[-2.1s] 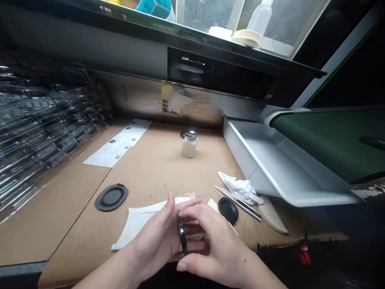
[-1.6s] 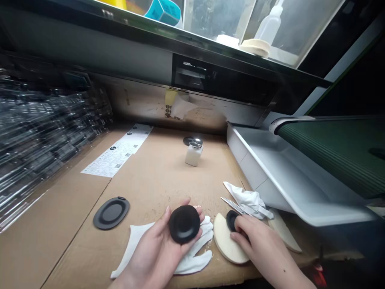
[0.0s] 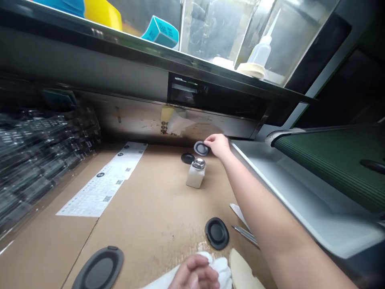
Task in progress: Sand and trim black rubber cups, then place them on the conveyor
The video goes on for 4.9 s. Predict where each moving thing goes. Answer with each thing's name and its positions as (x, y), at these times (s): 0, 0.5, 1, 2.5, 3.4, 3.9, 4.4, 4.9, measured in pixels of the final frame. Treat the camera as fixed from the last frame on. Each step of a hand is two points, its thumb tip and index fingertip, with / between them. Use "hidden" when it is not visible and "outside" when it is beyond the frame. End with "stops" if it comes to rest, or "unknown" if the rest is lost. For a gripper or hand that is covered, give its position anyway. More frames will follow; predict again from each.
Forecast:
black oval rubber cup: (217, 233) (217, 233) (213, 231) (198, 276) (200, 279) (198, 279) stops
black oval rubber cup: (202, 149) (189, 158) stops
beige half-round sanding pad: (243, 272) (243, 272) (243, 272) (215, 276) (212, 264) (248, 261) outside (226, 285)
right hand: (205, 142)/(206, 143) (195, 145)/(197, 144) (222, 252)/(207, 222) (221, 286)/(210, 277) (219, 279)/(208, 271) (245, 264)/(240, 252) (230, 288)/(217, 278) (234, 288)/outside

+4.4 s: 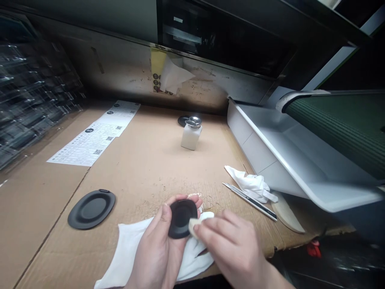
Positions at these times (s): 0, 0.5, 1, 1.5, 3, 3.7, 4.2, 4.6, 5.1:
black oval rubber cup: (182, 218) (182, 217) (183, 218) (183, 219) (178, 224) (177, 226) (185, 217) (185, 222) (182, 219)
beige half-round sanding pad: (196, 228) (205, 222) (199, 232) (225, 211) (178, 199) (177, 204) (173, 227) (182, 247) (179, 236)
left hand: (171, 202)/(186, 198) (169, 204)/(183, 195) (167, 204)/(185, 199) (170, 206)/(187, 200) (170, 205)/(186, 198) (164, 205)/(188, 200) (158, 204)/(190, 202) (157, 202)/(191, 200) (161, 203)/(190, 201)
right hand: (207, 227)/(195, 219) (211, 228)/(203, 228) (200, 239)/(191, 237) (226, 219)/(215, 216) (179, 210)/(174, 200) (182, 225)/(174, 214) (179, 236)/(168, 223) (191, 257)/(181, 250) (182, 243)/(177, 234)

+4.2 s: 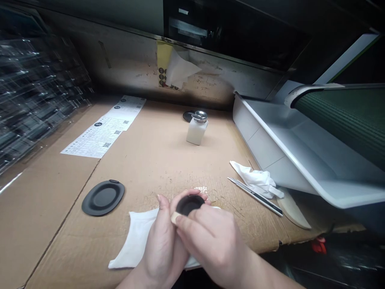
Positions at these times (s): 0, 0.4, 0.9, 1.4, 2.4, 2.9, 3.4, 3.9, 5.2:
black oval rubber cup: (189, 209) (190, 214) (190, 212) (183, 216) (186, 211) (190, 215) (191, 213) (191, 215) (185, 207)
beige half-round sanding pad: (177, 218) (187, 238) (187, 230) (181, 199) (177, 203) (220, 222) (188, 236) (242, 205) (237, 216)
silver and black utility knife: (256, 197) (256, 197) (256, 197) (256, 197) (256, 197) (256, 197) (256, 197) (256, 197) (249, 188)
left hand: (165, 193)/(196, 193) (164, 192)/(197, 191) (167, 193)/(196, 191) (163, 194)/(196, 193) (166, 194)/(196, 195) (165, 193)/(195, 187) (168, 194)/(197, 192) (166, 194)/(197, 190) (173, 195)/(182, 182)
right hand: (186, 224)/(175, 211) (197, 243)/(187, 236) (189, 230)/(184, 221) (187, 220)/(180, 210) (183, 215)/(176, 206) (218, 231)/(212, 224) (195, 237)/(189, 232) (242, 206)/(241, 197) (248, 189)/(248, 186)

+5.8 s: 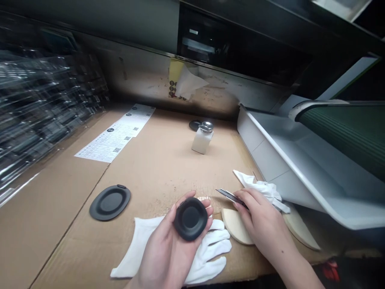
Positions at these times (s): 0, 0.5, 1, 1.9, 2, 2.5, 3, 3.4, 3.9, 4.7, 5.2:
black oval rubber cup: (191, 218) (208, 238) (197, 228) (197, 229) (198, 230) (211, 238) (215, 234) (223, 246) (206, 238) (194, 234) (196, 239)
silver and black utility knife: (237, 200) (246, 215) (246, 215) (246, 215) (246, 215) (246, 215) (246, 215) (246, 215) (238, 208) (234, 234) (234, 240)
crumpled white cloth glove: (261, 189) (246, 179) (218, 133) (211, 156) (193, 202) (211, 213) (250, 181) (274, 197) (273, 202) stops
left hand: (180, 205)/(193, 195) (189, 216)/(210, 211) (181, 205)/(201, 200) (183, 205)/(204, 202) (187, 207)/(206, 210) (204, 215)/(219, 232) (208, 228)/(215, 206) (235, 268)/(229, 219) (211, 248)/(216, 211) (200, 242)/(201, 210) (201, 246)/(204, 214)
right hand: (237, 206)/(233, 201) (246, 171)/(245, 176) (210, 122)/(210, 124) (207, 151)/(209, 153) (202, 190)/(203, 193) (212, 211)/(220, 218) (256, 182)/(256, 187) (253, 192)/(248, 189) (240, 207)/(238, 209) (254, 248)/(232, 221) (259, 257)/(233, 232)

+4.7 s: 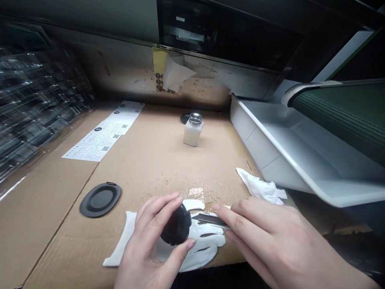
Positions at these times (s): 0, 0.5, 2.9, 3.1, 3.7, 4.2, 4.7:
black oval rubber cup: (176, 224) (177, 227) (111, 169) stops
black oval rubber cup: hidden hidden hidden (246, 227) (195, 209) (186, 199) (189, 204)
beige half-round sanding pad: (234, 216) (234, 216) (234, 216) (234, 216) (239, 203) (199, 211) (200, 214)
silver and black utility knife: (215, 220) (216, 227) hidden (232, 182) stops
left hand: (186, 231)/(185, 200) (186, 235)/(186, 204) (206, 194)/(228, 193) (191, 199)/(204, 184) (175, 194)/(192, 189) stops
right hand: (235, 232)/(214, 208) (238, 240)/(215, 218) (278, 181)/(258, 170) (216, 237)/(207, 220) (236, 214)/(225, 197) (207, 213)/(198, 208) (208, 207)/(199, 207)

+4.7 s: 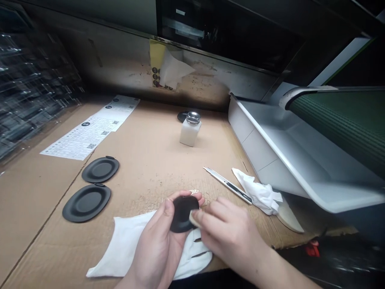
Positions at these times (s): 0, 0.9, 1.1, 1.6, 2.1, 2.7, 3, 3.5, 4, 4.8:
black oval rubber cup: (183, 214) (184, 216) (183, 215) (181, 211) (182, 211) (182, 215) (182, 216) (174, 220) (181, 211) (182, 217)
beige half-round sanding pad: (196, 218) (195, 211) (192, 244) (172, 235) (175, 236) (183, 229) (225, 196) (171, 196) (165, 223) (195, 222)
left hand: (171, 198)/(188, 194) (172, 198)/(188, 194) (170, 197)/(186, 193) (170, 198)/(184, 191) (169, 198)/(185, 193) (173, 200)/(192, 194) (162, 197)/(188, 192) (168, 198)/(185, 193) (157, 197)/(188, 196) (159, 195)/(188, 189)
right hand: (203, 212)/(194, 211) (206, 218)/(194, 210) (210, 243)/(197, 237) (186, 242)/(175, 237) (191, 236)/(180, 232) (191, 222)/(181, 229) (215, 201)/(215, 188) (179, 205)/(173, 197) (175, 224)/(165, 213) (200, 231)/(189, 225)

